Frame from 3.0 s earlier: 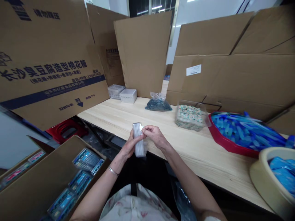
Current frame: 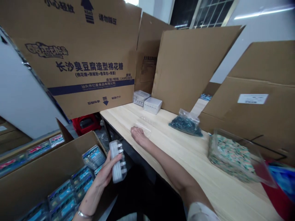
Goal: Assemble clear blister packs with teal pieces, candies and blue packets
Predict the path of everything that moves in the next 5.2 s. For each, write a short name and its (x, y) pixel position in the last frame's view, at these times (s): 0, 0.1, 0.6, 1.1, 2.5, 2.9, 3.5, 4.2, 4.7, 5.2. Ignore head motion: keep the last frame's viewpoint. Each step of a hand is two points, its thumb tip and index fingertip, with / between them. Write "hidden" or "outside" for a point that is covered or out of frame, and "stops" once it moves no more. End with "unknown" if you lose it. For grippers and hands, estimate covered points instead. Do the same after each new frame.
stack of clear blister trays: (118, 161) (117, 163) (122, 161) (130, 158) (113, 170) (108, 172) (121, 169) (120, 169) (130, 164) (136, 161)
clear blister tray: hidden hidden hidden hidden (144, 144) (152, 140) (163, 134) (163, 136) (159, 130) (160, 132)
left hand: (121, 155)/(118, 146) (120, 157)/(116, 147) (125, 154)/(123, 145) (136, 154)/(126, 140) (117, 162)/(114, 152) (112, 165)/(109, 155) (123, 161)/(121, 152) (123, 162)/(121, 153) (133, 157)/(131, 148) (142, 158)/(133, 140)
right hand: (135, 131)/(133, 132) (135, 131)/(132, 131) (135, 129)/(133, 130) (132, 145)/(133, 147) (133, 146)/(130, 148) unknown

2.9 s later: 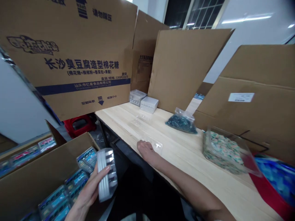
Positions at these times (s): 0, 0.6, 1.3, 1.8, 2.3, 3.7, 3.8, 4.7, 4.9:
stack of clear blister trays: (107, 174) (120, 170) (119, 170) (129, 165) (136, 161) (120, 172) (121, 172) (136, 170) (137, 171)
clear blister tray: (150, 139) (160, 132) (160, 134) (156, 129) (159, 131) stops
clear blister tray: hidden hidden hidden hidden hidden (149, 140) (150, 141) (156, 144) (156, 144)
left hand: (111, 166)/(107, 156) (123, 162)/(119, 153) (122, 163)/(120, 154) (132, 157)/(130, 148) (142, 158)/(131, 140) (123, 165)/(120, 152) (126, 165)/(121, 152) (142, 165)/(137, 148) (143, 166)/(140, 151)

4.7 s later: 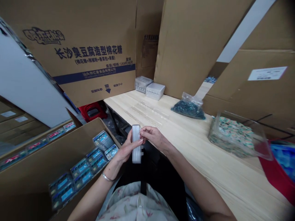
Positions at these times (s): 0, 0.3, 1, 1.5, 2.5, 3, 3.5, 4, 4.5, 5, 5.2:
stack of clear blister trays: (136, 144) (137, 144) (142, 145) (135, 147) (145, 150) (145, 148) stops
clear blister tray: hidden hidden (148, 146) (176, 139) (179, 126) stops
left hand: (142, 140)/(138, 128) (143, 141)/(141, 130) (145, 140)/(146, 134) (137, 142)/(138, 138) (148, 145)/(147, 135) (152, 145)/(147, 131) (150, 143)/(148, 131) (150, 141)/(150, 134) (151, 144)/(147, 129) (150, 146)/(140, 127) (149, 146)/(140, 127)
right hand: (140, 132)/(141, 135) (141, 132)/(141, 135) (145, 134)/(146, 135) (182, 132)/(181, 133) (168, 128)/(167, 129) (150, 136)/(150, 138) (151, 134)/(150, 137) (152, 134)/(151, 136) (153, 130)/(153, 133) (152, 131)/(152, 133) (151, 133)/(151, 135)

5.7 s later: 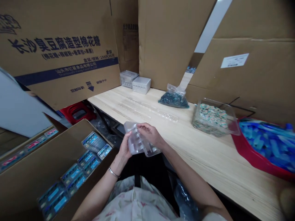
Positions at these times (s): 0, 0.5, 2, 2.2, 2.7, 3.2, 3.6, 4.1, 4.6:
stack of clear blister trays: (137, 139) (137, 141) (136, 146) (136, 146) (136, 144) (118, 146) (126, 149) (134, 148) (136, 148)
clear blister tray: hidden hidden hidden hidden (140, 146) (157, 135) (160, 130) (162, 131) (162, 131)
left hand: (133, 131)/(138, 129) (136, 137)/(138, 129) (142, 143)/(138, 128) (143, 144)/(138, 127) (139, 141)/(141, 137) (120, 143)/(122, 140) (129, 146)/(130, 139) (142, 145)/(138, 131) (143, 145)/(140, 131)
right hand: (139, 131)/(136, 126) (138, 130)/(135, 122) (135, 133)/(136, 133) (135, 135)/(137, 134) (137, 134)/(138, 135) (154, 138)/(152, 141) (145, 132)/(143, 133) (136, 136)/(137, 138) (139, 135)/(140, 137)

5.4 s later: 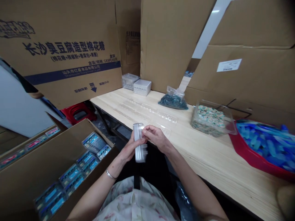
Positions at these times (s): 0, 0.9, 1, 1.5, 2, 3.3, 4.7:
stack of clear blister trays: (140, 143) (139, 147) (141, 148) (150, 148) (145, 147) (149, 150) (145, 152)
clear blister tray: (145, 144) (198, 138) (197, 136) (193, 134) stops
clear blister tray: hidden hidden hidden hidden hidden (155, 151) (184, 147)
left hand: (144, 139)/(143, 130) (143, 144)/(142, 138) (145, 145)/(144, 138) (156, 146)/(154, 134) (152, 146)/(144, 128) (149, 143)/(150, 144) (145, 146)/(150, 145)
right hand: (144, 130)/(144, 132) (191, 144)/(187, 144) (189, 142)/(185, 142) (161, 137)/(160, 138) (151, 136)/(151, 138) (148, 136)/(148, 137) (178, 153)/(174, 153)

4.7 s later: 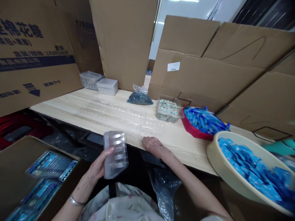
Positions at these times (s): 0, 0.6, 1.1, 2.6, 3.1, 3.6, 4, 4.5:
stack of clear blister trays: (115, 155) (119, 153) (114, 153) (129, 157) (126, 156) (123, 155) (122, 153) (113, 154)
clear blister tray: hidden hidden hidden hidden hidden hidden (129, 153) (156, 158)
left hand: (114, 149)/(120, 146) (120, 149)/(122, 141) (121, 147)/(119, 135) (137, 153)/(135, 138) unknown
right hand: (148, 145)/(145, 146) (134, 139)/(133, 139) (118, 138)/(120, 140) (138, 144)/(137, 143) (128, 142)/(128, 143) (126, 142)/(126, 143) (131, 138)/(132, 139) (163, 148)/(162, 149)

